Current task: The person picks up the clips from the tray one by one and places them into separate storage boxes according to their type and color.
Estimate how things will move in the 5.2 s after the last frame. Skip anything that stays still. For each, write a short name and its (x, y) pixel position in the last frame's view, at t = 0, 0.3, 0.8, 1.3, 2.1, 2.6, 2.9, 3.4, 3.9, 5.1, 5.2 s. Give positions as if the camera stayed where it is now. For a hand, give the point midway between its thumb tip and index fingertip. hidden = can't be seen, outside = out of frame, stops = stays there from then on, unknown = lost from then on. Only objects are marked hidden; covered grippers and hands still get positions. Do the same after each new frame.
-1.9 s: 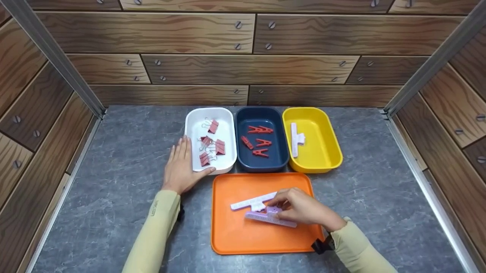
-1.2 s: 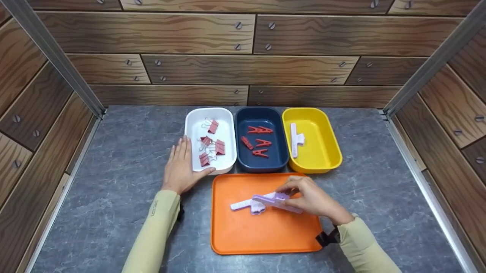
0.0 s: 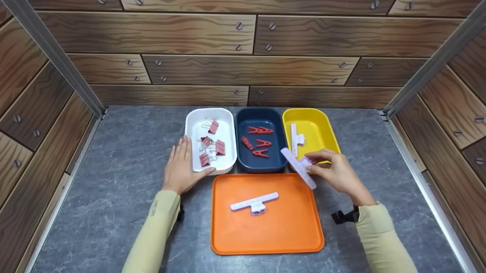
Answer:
lavender bag clip: (299, 168) (308, 156) (318, 137) (320, 135) (311, 142) stops
right hand: (311, 164) (319, 153) (332, 137) (333, 134) (327, 135) (322, 131) (321, 131) (316, 133) (309, 140) (275, 185) (272, 191)

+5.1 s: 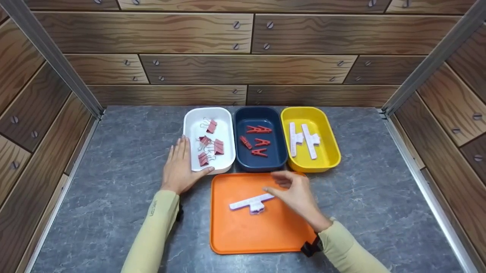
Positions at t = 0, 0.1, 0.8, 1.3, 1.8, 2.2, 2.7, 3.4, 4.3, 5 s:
lavender bag clip: (254, 201) (254, 201) (253, 202) (252, 199) (259, 207) (259, 206) (260, 206) (262, 203) (263, 204) (267, 202)
right hand: (274, 184) (271, 189) (263, 208) (263, 207) (269, 207) (270, 205) (271, 201) (271, 197) (271, 197) (275, 193)

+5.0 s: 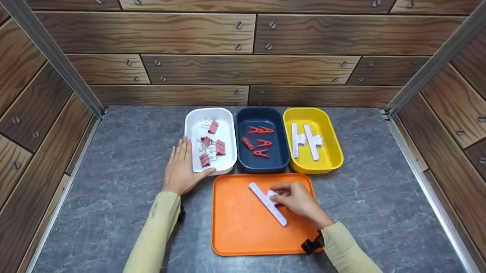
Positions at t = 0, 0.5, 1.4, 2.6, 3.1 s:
lavender bag clip: (269, 203) (279, 184) (308, 143) (305, 142) (304, 150)
right hand: (277, 195) (290, 178) (322, 142) (325, 135) (322, 133)

